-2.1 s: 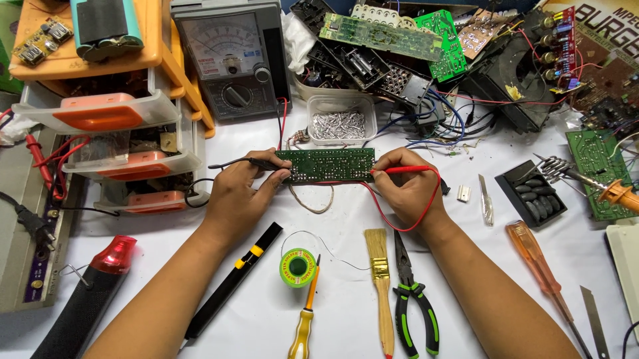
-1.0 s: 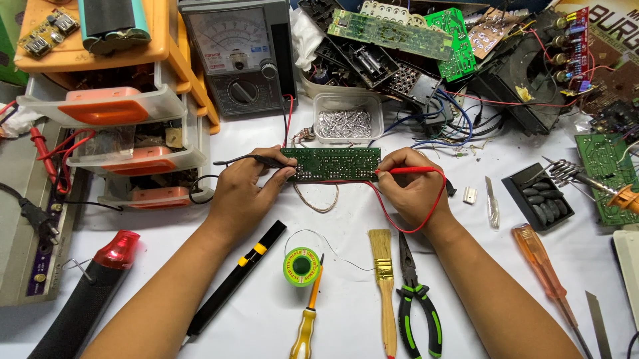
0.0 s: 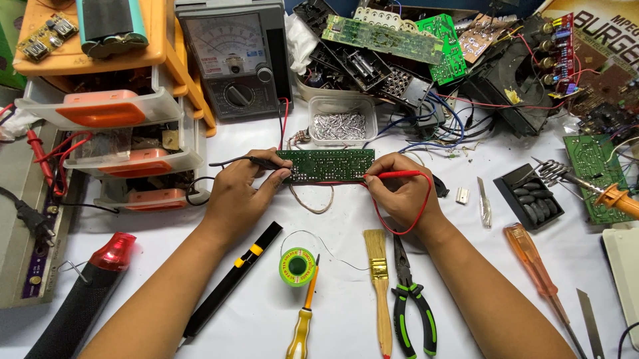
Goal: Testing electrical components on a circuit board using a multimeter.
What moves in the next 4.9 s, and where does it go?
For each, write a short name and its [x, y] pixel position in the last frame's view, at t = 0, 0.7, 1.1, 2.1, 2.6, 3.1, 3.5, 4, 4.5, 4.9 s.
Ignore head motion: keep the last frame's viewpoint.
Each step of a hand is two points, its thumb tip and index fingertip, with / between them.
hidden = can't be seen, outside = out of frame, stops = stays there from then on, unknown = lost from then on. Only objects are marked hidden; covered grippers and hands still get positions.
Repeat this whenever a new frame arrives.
red multimeter probe: [395, 175] [394, 175] [396, 176] [395, 173] [395, 173] [395, 177] [395, 180] [397, 186] stops

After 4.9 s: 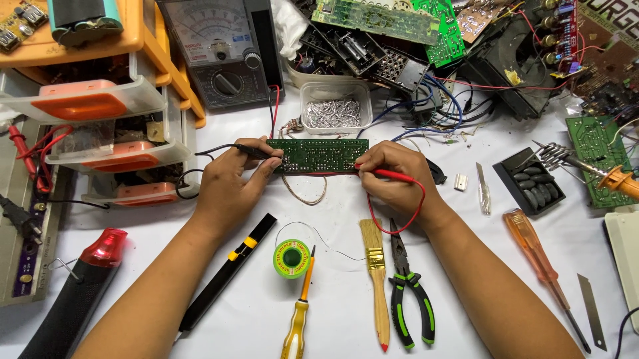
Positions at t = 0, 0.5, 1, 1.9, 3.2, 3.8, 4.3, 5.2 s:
green rectangular circuit board with attached wires: [318, 157] [319, 156] [318, 156] [318, 156] [319, 150] [325, 146] [324, 145] [317, 157]
red multimeter probe: [391, 175] [378, 199] [390, 176] [383, 192] [407, 148] [414, 139] [416, 138] [396, 160]
black multimeter probe: [253, 152] [253, 151] [252, 151] [253, 150] [232, 144] [232, 141] [232, 139] [239, 141]
left hand: [277, 158]/[272, 155] [278, 159]/[273, 156] [278, 158]/[272, 155] [278, 158]/[272, 154] [262, 152]/[255, 148] [254, 145]/[251, 139] [249, 143]/[248, 136] [249, 144]/[248, 146]
right hand: [365, 173]/[364, 172] [354, 183]/[359, 187] [366, 171]/[363, 169] [356, 179]/[359, 180] [376, 143]/[377, 138] [390, 130]/[391, 128] [391, 129]/[391, 127] [369, 158]/[369, 152]

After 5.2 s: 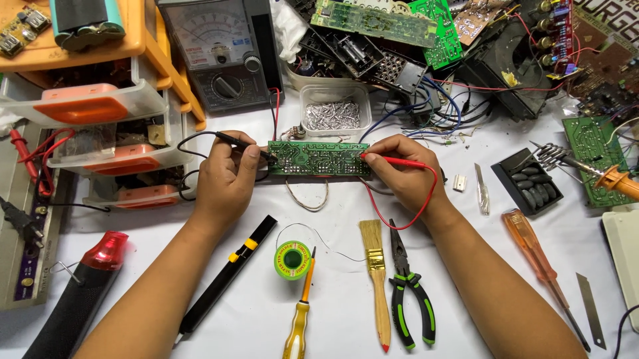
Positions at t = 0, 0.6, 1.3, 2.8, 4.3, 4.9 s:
red multimeter probe: [396, 161] [394, 170] [419, 146] [411, 147] stops
right hand: [370, 159]/[370, 153] [368, 176]/[369, 170] [397, 133]/[392, 142] [388, 145]/[383, 149] [386, 145]/[383, 149] [382, 148]/[381, 150]

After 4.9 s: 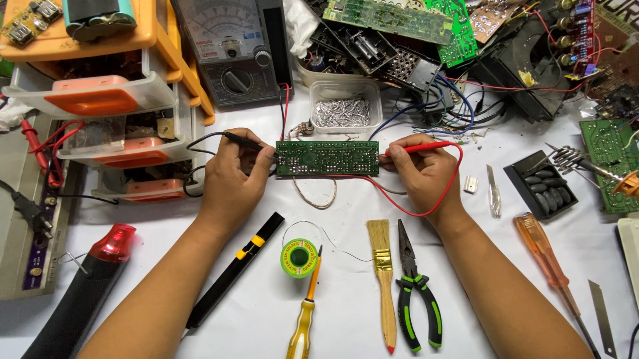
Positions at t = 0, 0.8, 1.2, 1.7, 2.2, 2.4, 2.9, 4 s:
red multimeter probe: [419, 148] [421, 147] [420, 146] [403, 147] [398, 149] [398, 149] [398, 150] [406, 147]
right hand: [393, 147]/[391, 149] [393, 148]/[392, 149] [394, 147]/[392, 149] [377, 145]/[377, 140] [370, 150]/[369, 142] [370, 150]/[368, 142] [370, 150]/[369, 142] [381, 148]/[381, 145]

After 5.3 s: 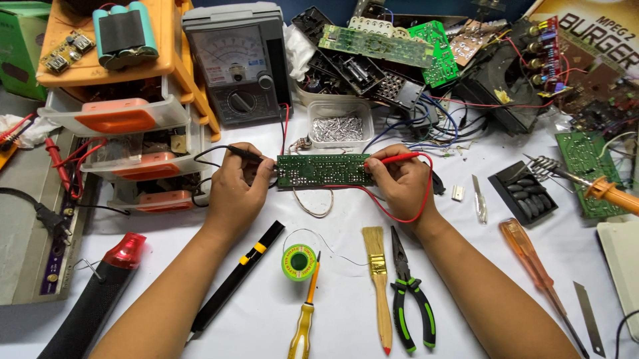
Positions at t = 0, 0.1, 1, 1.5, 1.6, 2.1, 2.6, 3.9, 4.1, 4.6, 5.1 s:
left hand: [264, 160]/[254, 157] [265, 160]/[255, 157] [266, 160]/[255, 155] [267, 160]/[258, 157] [268, 159]/[258, 157] [267, 159]/[257, 157] [266, 160]/[256, 157] [266, 160]/[257, 157] [271, 158]/[260, 156] [283, 162]/[274, 158] [280, 164]/[273, 159]

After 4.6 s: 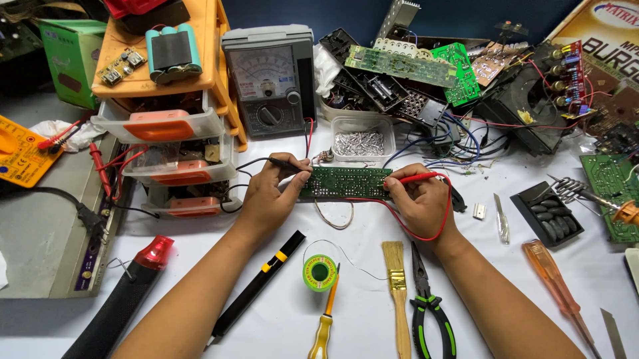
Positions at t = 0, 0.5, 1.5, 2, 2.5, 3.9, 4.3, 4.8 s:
red multimeter probe: [413, 177] [414, 178] [404, 179] [401, 180] [399, 181] [404, 179] [408, 181] [411, 187]
right hand: [391, 179]/[389, 175] [392, 178]/[391, 174] [378, 180]/[379, 174] [376, 178]/[376, 173] [374, 179]/[374, 174] [379, 180]/[378, 174] [381, 180]/[382, 176] [385, 183]/[387, 179]

